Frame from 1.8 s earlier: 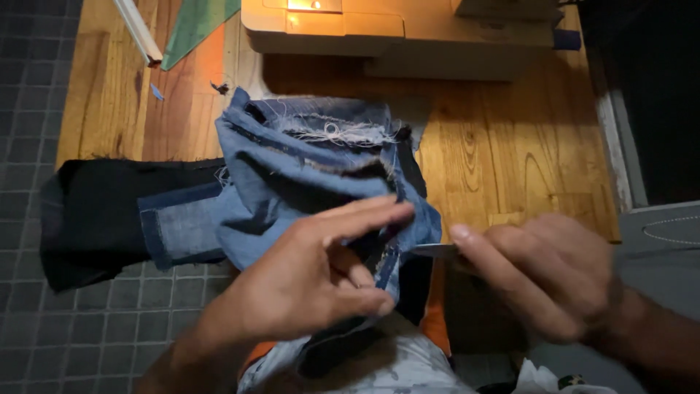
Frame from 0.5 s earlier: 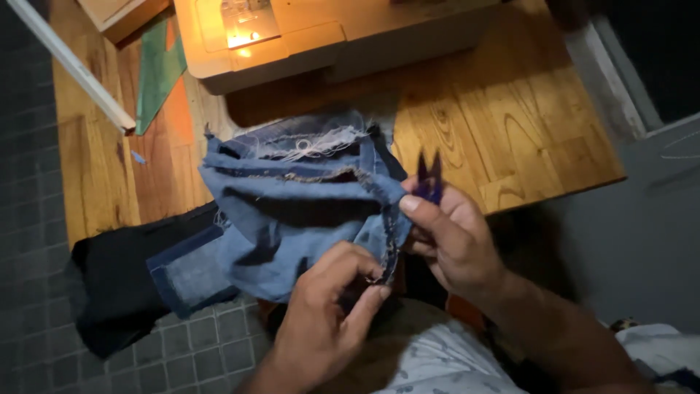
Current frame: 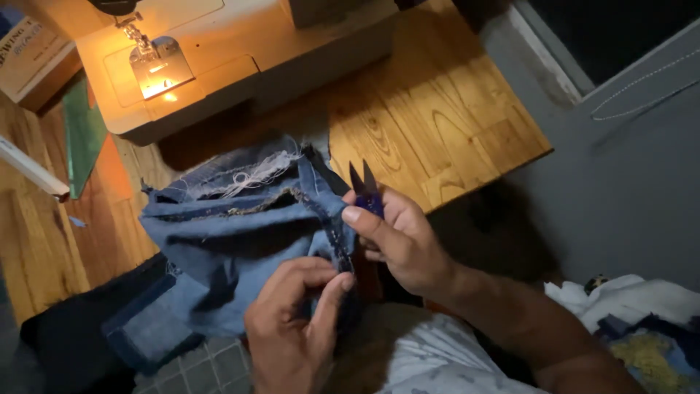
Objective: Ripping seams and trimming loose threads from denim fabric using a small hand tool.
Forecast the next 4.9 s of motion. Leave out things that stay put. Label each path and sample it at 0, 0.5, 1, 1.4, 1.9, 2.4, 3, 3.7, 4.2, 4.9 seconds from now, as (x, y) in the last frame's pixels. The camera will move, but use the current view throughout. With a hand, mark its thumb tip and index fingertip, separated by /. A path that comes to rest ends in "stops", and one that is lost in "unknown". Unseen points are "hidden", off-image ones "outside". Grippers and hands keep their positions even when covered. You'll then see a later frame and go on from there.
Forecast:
blue denim piece with frayed seams: (252, 235) (253, 235) (261, 232) (267, 223) (268, 222) (271, 223) stops
blue-handled thread snips: (369, 195) (371, 189) (378, 201) (392, 247) (383, 248) (380, 250) (388, 248) hidden hidden hidden
left hand: (346, 275)/(341, 285) (358, 268)/(340, 265) (376, 292)/(359, 291) (355, 284)/(340, 288) (350, 284)/(338, 290) (351, 283)/(334, 294) (355, 289)/(338, 299) (357, 291)/(336, 302) (352, 296)/(339, 305) (350, 299)/(334, 305)
right hand: (349, 213)/(345, 208) (355, 206)/(353, 202) (357, 218)/(355, 215) (395, 256)/(387, 224) (387, 253)/(377, 227) (381, 256)/(373, 231) (399, 245)/(375, 233) (377, 244)/(359, 236) (377, 245)/(361, 235) (366, 243)/(354, 235)

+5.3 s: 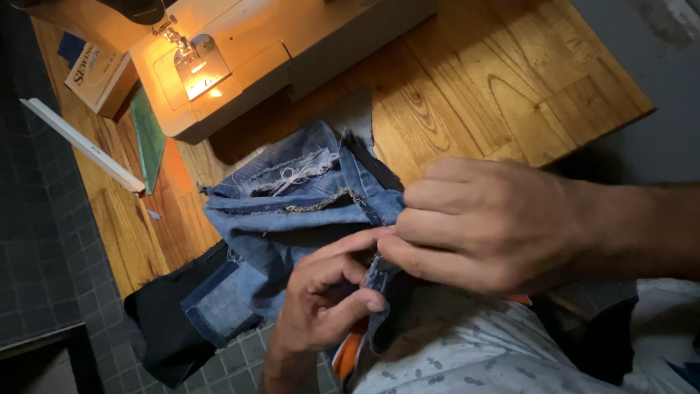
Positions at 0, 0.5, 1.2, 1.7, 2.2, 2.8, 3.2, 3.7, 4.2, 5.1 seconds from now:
blue denim piece with frayed seams: (304, 219) (302, 218) (291, 214) (364, 281) (356, 285) (401, 263) (400, 267) (406, 256) (357, 179) (342, 166)
blue-handled thread snips: hidden (412, 291) (472, 262) (476, 252) (496, 231) (519, 185) (530, 132) (532, 164) (429, 137) (454, 149)
left hand: (382, 296)/(365, 299) (372, 277)/(379, 286) (383, 230)/(389, 211) (433, 226)/(432, 207) (463, 201)/(448, 204) (436, 156)/(405, 156) (391, 188)/(395, 169) (394, 273)/(392, 247) (401, 276)/(400, 262) (381, 239)/(389, 237)
right hand: (390, 248)/(385, 238) (384, 310)/(406, 284) (436, 267)/(441, 276) (428, 252)/(443, 258) (450, 234)/(455, 231) (504, 187)/(483, 186) (483, 197)/(482, 184) (507, 167)/(498, 133) (398, 123)/(390, 116) (451, 173)/(446, 108)

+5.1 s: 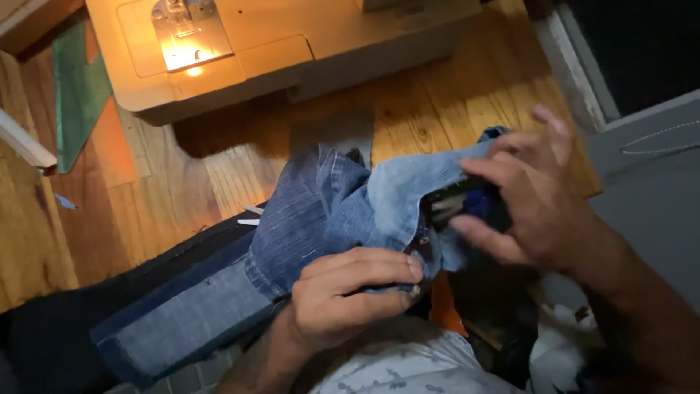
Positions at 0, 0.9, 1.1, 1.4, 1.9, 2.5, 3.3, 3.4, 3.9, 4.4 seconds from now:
blue denim piece with frayed seams: (366, 208) (391, 202) (389, 204) stops
blue-handled thread snips: (465, 205) (437, 270) (437, 271) hidden hidden hidden hidden hidden hidden hidden
right hand: (456, 226)/(466, 163) (470, 272)/(448, 256) (477, 285)/(449, 265) (468, 286)/(440, 267) (454, 290)/(429, 268) (454, 298)/(425, 269) (441, 302)/(422, 267) (441, 305)/(425, 266) (451, 289)/(427, 266) (450, 301)/(428, 268)

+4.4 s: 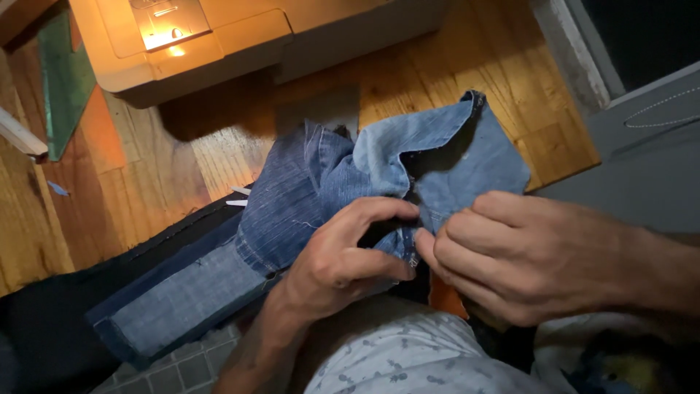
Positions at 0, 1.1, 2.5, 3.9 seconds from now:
right hand: (441, 270)/(419, 239) (457, 278)/(433, 245) (441, 272)/(418, 246) (454, 263)/(448, 226)

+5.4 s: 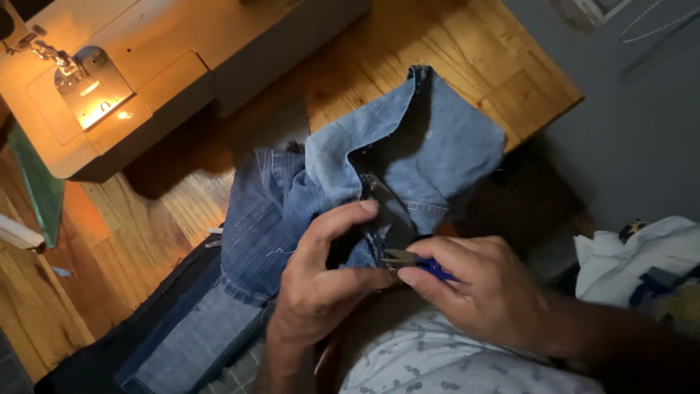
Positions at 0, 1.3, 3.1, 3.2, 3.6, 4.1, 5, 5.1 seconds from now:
blue denim piece with frayed seams: (350, 186) (302, 223) (176, 259) (197, 251) (170, 268) (238, 203) (191, 230) (194, 231)
blue-handled thread snips: (421, 264) (300, 254) (334, 143) (352, 152) (334, 180) (326, 234) (316, 301) (323, 291)
left hand: (385, 279)/(394, 275) (276, 320)/(262, 317) (154, 335)/(193, 322) (160, 325)/(202, 327) (264, 304)/(218, 315) (236, 293)/(225, 311) (264, 290)/(240, 291) (263, 288)/(238, 281)
right hand: (404, 275)/(408, 255) (287, 288)/(294, 285) (310, 158)/(300, 153) (336, 177)/(322, 173) (310, 214)/(318, 210) outside (319, 304)/(338, 336) (325, 292)/(351, 327)

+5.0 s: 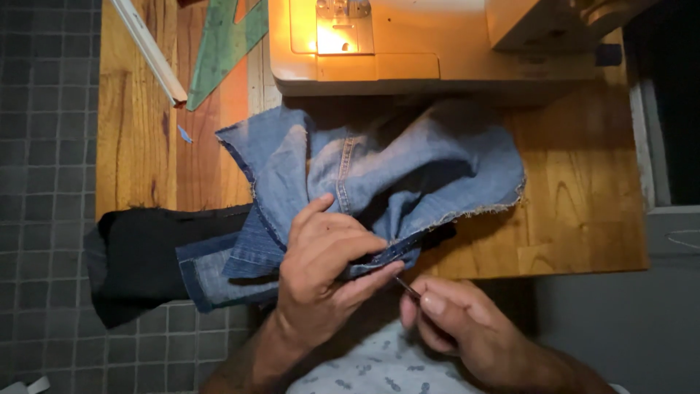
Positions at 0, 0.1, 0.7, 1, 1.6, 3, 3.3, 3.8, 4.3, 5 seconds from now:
blue-handled thread snips: (411, 291) (412, 285) (409, 272) (406, 269) (403, 268) hidden (419, 272) (418, 273) (416, 277) (424, 276)
left hand: (401, 261)/(383, 250) (398, 259)/(383, 242) (391, 255)/(383, 248) (391, 262)/(385, 249) (390, 264)/(385, 249) (389, 267)/(387, 259) (382, 270)/(389, 259) (382, 273)/(393, 260) (386, 271)/(394, 260) (393, 269)/(398, 262)
right hand: (425, 296)/(407, 327) (422, 288)/(415, 326) (420, 278)/(430, 320) (416, 277)/(434, 317) (413, 273)/(432, 315) (463, 289)/(461, 310) (427, 279)/(441, 323) (424, 280)/(452, 318) (423, 285)/(453, 319) (429, 282)/(462, 315)

